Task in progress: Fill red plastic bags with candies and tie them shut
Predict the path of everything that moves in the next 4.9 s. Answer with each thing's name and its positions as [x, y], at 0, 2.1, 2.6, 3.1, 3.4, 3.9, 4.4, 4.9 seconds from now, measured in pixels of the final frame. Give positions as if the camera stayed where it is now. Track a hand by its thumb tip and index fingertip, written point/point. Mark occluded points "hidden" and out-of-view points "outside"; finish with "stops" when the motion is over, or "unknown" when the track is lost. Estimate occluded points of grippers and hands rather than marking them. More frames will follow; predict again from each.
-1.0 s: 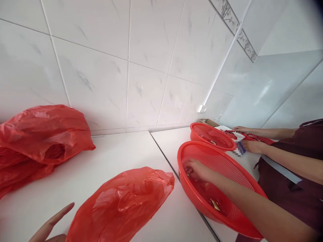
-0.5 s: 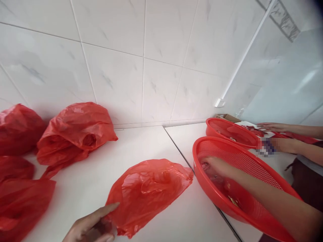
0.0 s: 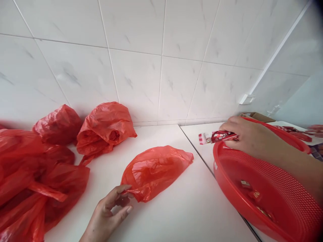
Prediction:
red plastic bag: [155, 172] [149, 171] [149, 172] [151, 172] [145, 177] [147, 173] [149, 152] [155, 158]
handful of pink and red wrapped candies: [218, 137] [144, 173] [144, 173] [144, 173] [144, 173] [144, 173] [146, 166] [150, 156]
few gold and red wrapped candies: [252, 194] hidden hidden [170, 155] [151, 172] [151, 168] hidden hidden
left hand: [130, 203]/[130, 188] [128, 204]/[130, 194] [128, 204]/[130, 195] [127, 202]/[131, 194] [127, 203]/[131, 197] [125, 201]/[120, 200] [110, 149]/[104, 142] [113, 139]/[104, 127]

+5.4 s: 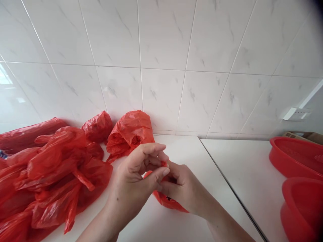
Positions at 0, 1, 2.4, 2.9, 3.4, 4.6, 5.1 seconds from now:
red plastic bag: [169, 196] [174, 186] [172, 185] [162, 181] [161, 182] [171, 190] [60, 145]
left hand: [163, 166]/[164, 150] [161, 165]/[162, 170] unknown

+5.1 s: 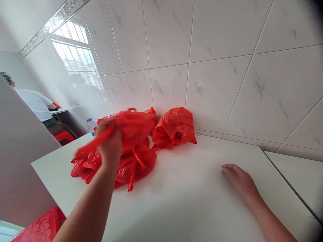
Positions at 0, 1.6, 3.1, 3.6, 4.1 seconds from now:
red plastic bag: [129, 129] [119, 136] stops
large stuffed red plastic bag: [175, 128] hidden [207, 144] [180, 130] [180, 130]
bunch of empty red plastic bags: hidden hidden [151, 118] [164, 103] hidden
right hand: [224, 168]/[223, 168] [221, 168]/[220, 166] [218, 154]/[219, 160] [195, 161]/[195, 155] [219, 177]/[215, 175]

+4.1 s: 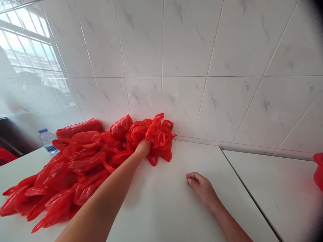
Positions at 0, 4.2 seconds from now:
right hand: [189, 179]/[187, 178] [218, 189]/[226, 198]

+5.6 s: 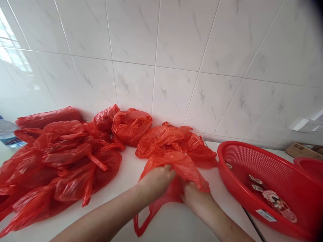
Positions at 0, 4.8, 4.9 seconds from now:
red plastic bag: [172, 178] [183, 187] [183, 187]
left hand: [168, 181]/[174, 183] [139, 197]/[147, 172] [139, 197]/[147, 172]

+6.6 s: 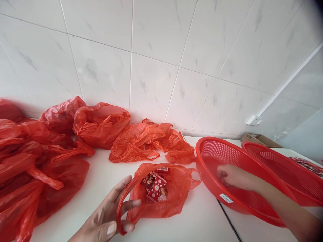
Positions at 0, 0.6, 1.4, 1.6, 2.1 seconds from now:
red plastic bag: [160, 191] [157, 193] [154, 187] [162, 194] [154, 176]
handful of red and white wrapped candies: [157, 188] [157, 188] [156, 184] [155, 183] [154, 179]
left hand: [112, 220]/[126, 181] [113, 226]/[127, 180] [98, 137]/[91, 117] [105, 134]/[95, 112] [115, 150]/[122, 148]
right hand: [223, 176]/[224, 182] [183, 175]/[175, 170] [221, 149]/[217, 141] [213, 139]/[211, 138] [172, 157]/[169, 143]

